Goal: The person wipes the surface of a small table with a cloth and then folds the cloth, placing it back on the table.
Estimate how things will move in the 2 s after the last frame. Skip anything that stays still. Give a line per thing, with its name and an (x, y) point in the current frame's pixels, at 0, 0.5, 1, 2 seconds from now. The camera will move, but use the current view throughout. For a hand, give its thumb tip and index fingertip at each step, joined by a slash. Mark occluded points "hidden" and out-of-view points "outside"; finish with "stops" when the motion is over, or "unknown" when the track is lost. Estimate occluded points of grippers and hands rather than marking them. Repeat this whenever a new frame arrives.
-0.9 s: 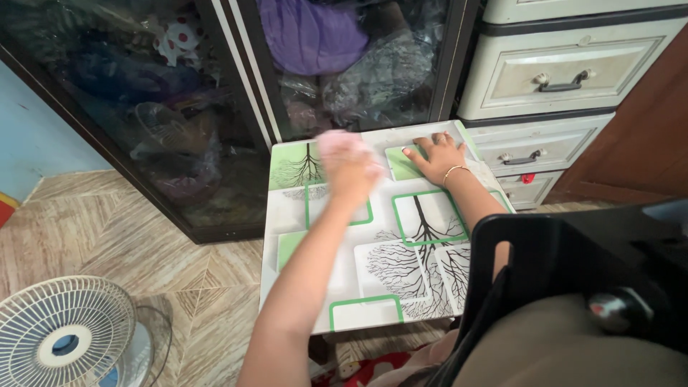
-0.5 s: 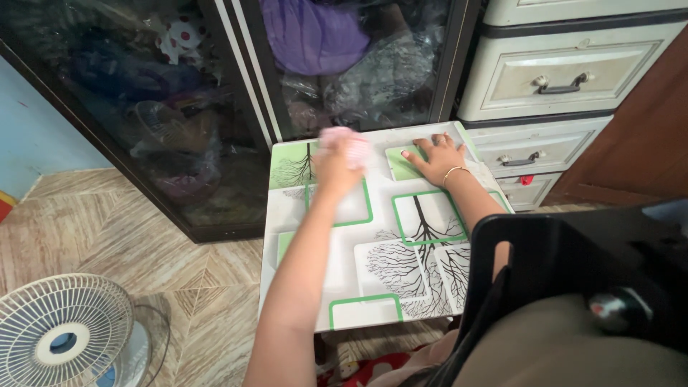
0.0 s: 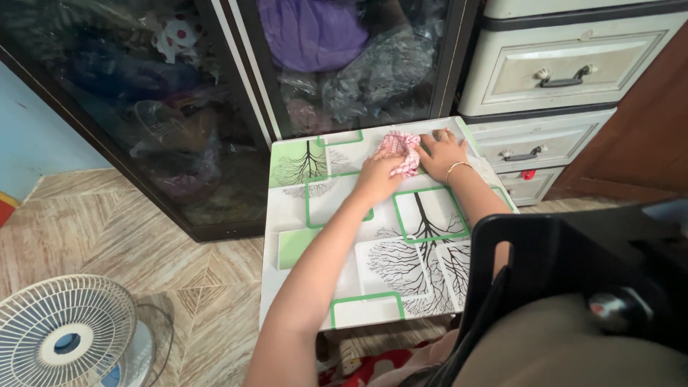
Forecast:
pink checkered cloth: (399, 152) (296, 145) (282, 144) (377, 151)
left hand: (400, 175)/(403, 155) (323, 161)/(304, 136) (309, 156)/(283, 138) (332, 152)/(316, 136)
right hand: (413, 150)/(419, 137) (405, 153)/(416, 136) (407, 151)/(415, 135) (380, 169)/(387, 156)

